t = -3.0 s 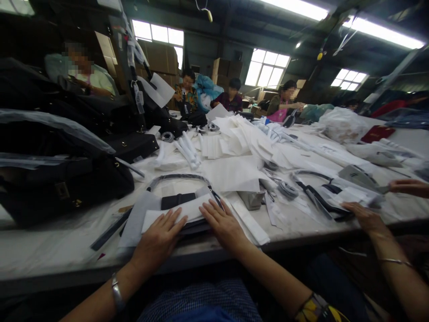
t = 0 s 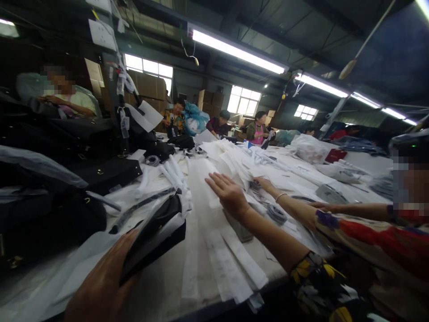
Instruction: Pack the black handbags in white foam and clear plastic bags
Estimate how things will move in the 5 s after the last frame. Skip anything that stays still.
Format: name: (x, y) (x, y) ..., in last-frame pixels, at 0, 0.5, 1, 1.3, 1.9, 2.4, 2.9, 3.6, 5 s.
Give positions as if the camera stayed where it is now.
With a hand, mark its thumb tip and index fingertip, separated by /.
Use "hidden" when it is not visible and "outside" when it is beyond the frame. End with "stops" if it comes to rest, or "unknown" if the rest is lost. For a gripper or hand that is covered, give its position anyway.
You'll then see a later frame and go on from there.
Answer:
black handbag with white foam padding: (134, 246) (133, 249) (132, 253) (132, 255) (147, 269) (145, 273) (145, 274) (147, 270) (145, 270)
translucent white wrapping strip: (194, 228) (203, 211) (190, 251) (187, 316) (188, 218) (187, 223) (188, 222) (192, 216) (188, 275)
right hand: (217, 187)/(205, 181) (218, 160)/(209, 151) (207, 258)/(200, 240) (178, 297)/(176, 262) (182, 220)/(185, 217) (182, 218)/(185, 212) (182, 218)/(185, 215) (185, 228)/(182, 215) (206, 293)/(183, 281)

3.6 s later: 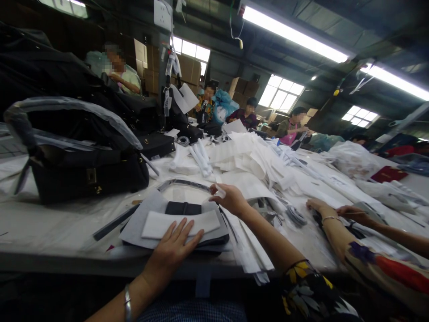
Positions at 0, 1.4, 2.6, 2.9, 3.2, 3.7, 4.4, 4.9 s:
translucent white wrapping strip: (219, 192) (211, 235) (213, 221) (211, 228) (209, 227) (212, 224) (214, 290) (217, 233)
left hand: (183, 241)/(203, 232) (187, 240)/(202, 230) (207, 247)/(209, 234) (204, 244)/(208, 236) (205, 244)/(208, 237) (205, 243)/(211, 233) (204, 245)/(212, 235) (203, 245)/(210, 239)
right hand: (211, 201)/(210, 190) (223, 254)/(207, 238) (212, 245)/(208, 240) (204, 214)/(200, 208) (201, 209)/(202, 211) (222, 253)/(215, 239) (216, 296)/(206, 291) (223, 240)/(210, 237)

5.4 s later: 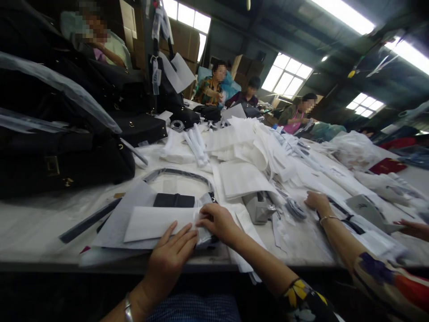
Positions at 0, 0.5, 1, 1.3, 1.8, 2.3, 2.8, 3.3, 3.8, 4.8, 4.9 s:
piece of clear tape: hidden hidden hidden (260, 195) (279, 204) (274, 226) (255, 235) (198, 217) stops
left hand: (193, 244)/(200, 239) (190, 243)/(202, 231) stops
right hand: (198, 222)/(201, 218) (196, 209)/(200, 202) (269, 195)/(269, 201) (260, 191)/(258, 194) (284, 199)/(283, 201) (273, 220)/(273, 223) (259, 239)/(252, 237) (201, 223)/(204, 218) (198, 222)/(200, 209) (194, 206)/(193, 198) (196, 199)/(194, 197)

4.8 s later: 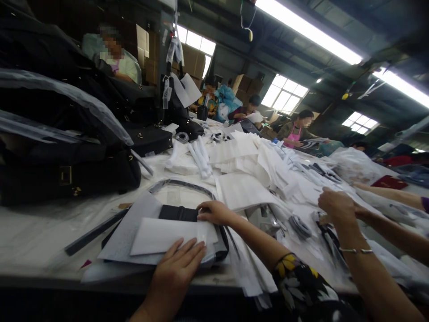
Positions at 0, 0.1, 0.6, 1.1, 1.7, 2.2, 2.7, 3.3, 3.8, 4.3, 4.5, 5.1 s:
black handbag with white foam padding: (172, 234) (172, 235) (174, 234) (175, 240) (163, 223) (167, 217) (166, 212) (179, 209) (191, 243) (195, 247) (195, 247) (195, 251)
translucent white wrapping strip: (207, 234) (207, 234) (209, 232) (209, 239) (197, 211) (201, 198) (199, 194) (210, 193) hidden hidden hidden hidden
translucent white wrapping strip: hidden hidden hidden hidden hidden (232, 230) (207, 259) (196, 288) (182, 321) (181, 198) (181, 200) (189, 186)
left hand: (195, 259)/(208, 250) (196, 259)/(208, 251) (180, 267)/(193, 252) (133, 256)/(158, 241) (138, 263)/(144, 233) (143, 245)/(145, 226) (145, 240)/(143, 218) (154, 243)/(157, 226) (171, 277)/(194, 262) (182, 289)/(201, 274) (183, 290)/(200, 275) (180, 288)/(202, 273)
right hand: (198, 221)/(196, 212) (199, 213)/(197, 211) (199, 272)/(196, 241) (198, 287)/(189, 272) (165, 288)/(168, 275) (230, 244)/(228, 234) (191, 285)/(188, 281) (175, 230)/(174, 217) (204, 218)/(198, 213) (176, 190)/(180, 188) (177, 190)/(178, 191) (184, 198)/(181, 195)

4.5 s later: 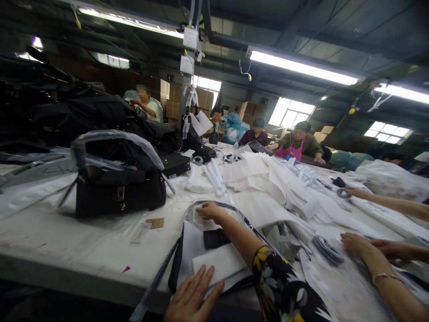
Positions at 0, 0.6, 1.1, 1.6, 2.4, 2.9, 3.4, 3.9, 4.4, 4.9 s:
black handbag with white foam padding: (216, 257) (217, 259) (223, 257) (223, 258) (223, 255) (219, 255) (222, 252) (225, 256) stops
translucent white wrapping strip: hidden hidden (256, 255) (255, 252) (253, 251) (249, 241) (253, 247) (258, 252) stops
translucent white wrapping strip: (200, 216) (210, 198) (214, 281) (212, 280) (205, 247) (207, 260) (205, 259) (204, 251) outside outside
left hand: (208, 297)/(222, 284) (205, 294)/(224, 281) (202, 292)/(210, 278) (203, 293)/(209, 275) (207, 297)/(211, 273) (200, 294)/(214, 281) (201, 291)/(213, 277) (203, 296)/(216, 283) stops
right hand: (196, 206)/(197, 207) (206, 208)/(202, 207) (221, 288)/(209, 284) (235, 308)/(218, 301) (219, 285)/(208, 271) (201, 242)/(199, 238) (212, 264)/(206, 249) (229, 313)/(215, 303) outside outside

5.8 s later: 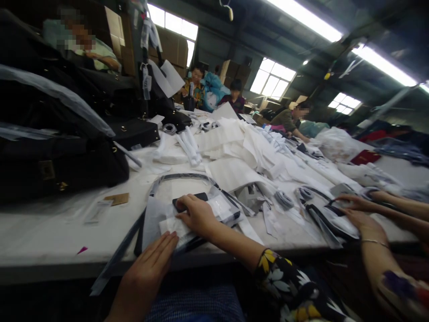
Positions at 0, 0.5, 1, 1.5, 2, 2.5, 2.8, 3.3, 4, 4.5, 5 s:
black handbag with white foam padding: (191, 220) (192, 218) (193, 219) (193, 219) (192, 219) (183, 223) (184, 221) (182, 220) (185, 221) (190, 221) (191, 222)
piece of clear tape: hidden (252, 190) (257, 189) (266, 217) (252, 227) (176, 232) (172, 228) (173, 218) (174, 222) hidden hidden
left hand: (168, 259)/(179, 240) (171, 260)/(178, 238) (172, 262)/(179, 238) (171, 261)/(178, 238) (171, 261)/(181, 239) (166, 252)/(179, 239) (165, 259)/(180, 246) (166, 255)/(179, 244) (163, 259)/(178, 248) (161, 261)/(174, 247) (154, 202)/(143, 199)
right hand: (178, 217)/(180, 208) (254, 186)/(255, 192) (260, 183)/(261, 185) (266, 213)/(268, 214) (255, 229)/(252, 229) (181, 237)/(180, 235) (172, 230)/(177, 224) (166, 212)/(169, 203) (169, 220)/(167, 207) (193, 212)/(191, 204) (220, 232)/(213, 213)

